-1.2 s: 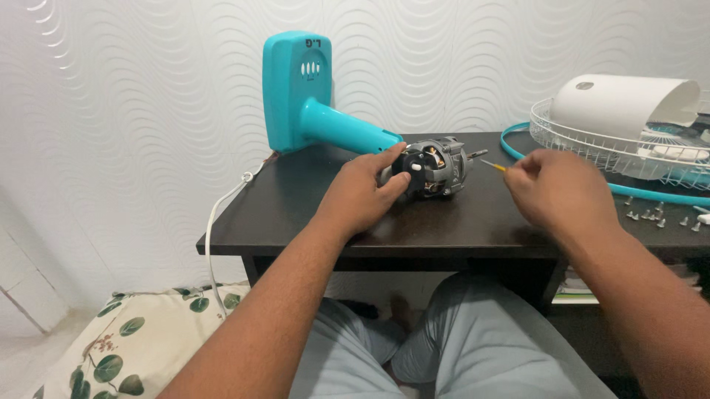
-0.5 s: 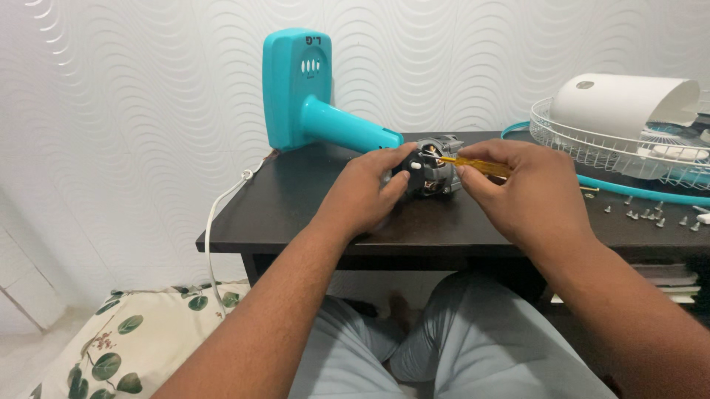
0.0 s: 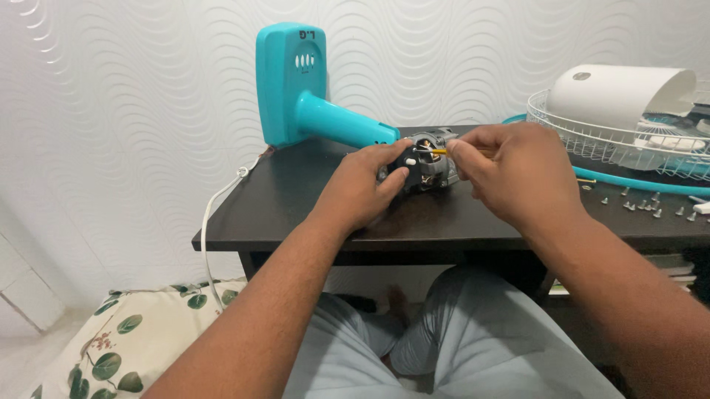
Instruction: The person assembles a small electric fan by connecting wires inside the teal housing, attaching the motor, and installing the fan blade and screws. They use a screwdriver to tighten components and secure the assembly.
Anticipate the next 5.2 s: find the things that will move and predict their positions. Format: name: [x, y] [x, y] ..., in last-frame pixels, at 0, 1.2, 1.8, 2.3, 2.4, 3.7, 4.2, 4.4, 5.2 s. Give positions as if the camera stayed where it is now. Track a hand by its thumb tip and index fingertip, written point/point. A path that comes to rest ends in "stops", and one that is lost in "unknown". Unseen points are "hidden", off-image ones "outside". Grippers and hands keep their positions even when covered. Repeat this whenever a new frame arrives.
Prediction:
left hand: [405, 173]/[411, 138] [415, 178]/[402, 134] [418, 178]/[408, 134] [417, 177]/[407, 134] [417, 177]/[408, 134] [419, 177]/[407, 134] [416, 175]/[406, 133] stops
right hand: [454, 150]/[458, 154] [450, 156]/[458, 144] [459, 153]/[470, 142] [461, 162]/[465, 149] [457, 158]/[460, 147] [454, 169]/[453, 155] [451, 159]/[452, 151] [445, 157]/[447, 156] [443, 150]/[440, 163]

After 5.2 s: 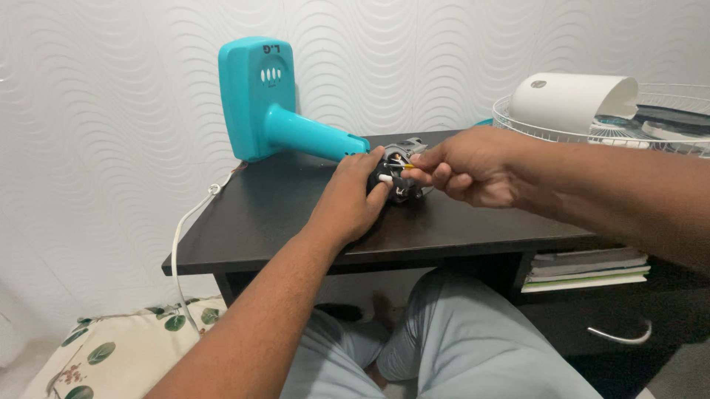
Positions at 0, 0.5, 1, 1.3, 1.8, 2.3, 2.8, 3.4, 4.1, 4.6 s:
left hand: [387, 183]/[379, 147] [386, 186]/[377, 151] [385, 181]/[376, 147] [384, 182]/[377, 147] [386, 182]/[378, 147] [384, 183]/[375, 147] [383, 184]/[374, 148] [386, 187]/[366, 150] stops
right hand: [412, 162]/[410, 175] [419, 177]/[414, 173] [421, 176]/[414, 160] [416, 159]/[409, 160] [422, 177]/[418, 166] [418, 169]/[423, 164] [411, 158]/[409, 164] [411, 178]/[416, 173] [410, 172]/[414, 166] [412, 165]/[412, 170]

